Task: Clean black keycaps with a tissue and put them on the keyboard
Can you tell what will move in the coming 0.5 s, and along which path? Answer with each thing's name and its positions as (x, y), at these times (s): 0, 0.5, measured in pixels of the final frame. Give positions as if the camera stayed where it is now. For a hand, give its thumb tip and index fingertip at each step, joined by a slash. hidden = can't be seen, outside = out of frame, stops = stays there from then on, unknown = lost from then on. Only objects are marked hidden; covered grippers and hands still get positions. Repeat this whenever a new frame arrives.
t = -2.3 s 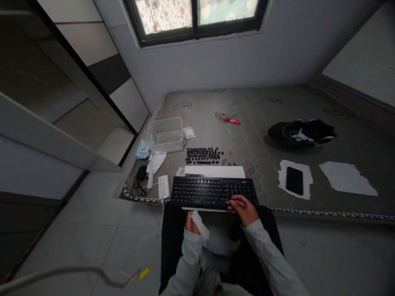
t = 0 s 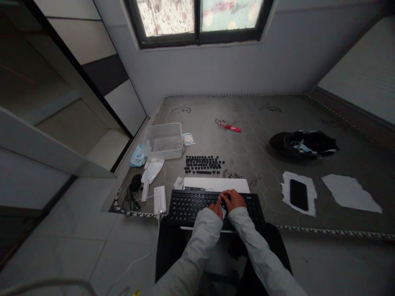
white tissue: (223, 211) (211, 216)
left hand: (220, 211)/(219, 198) (208, 208)/(210, 203)

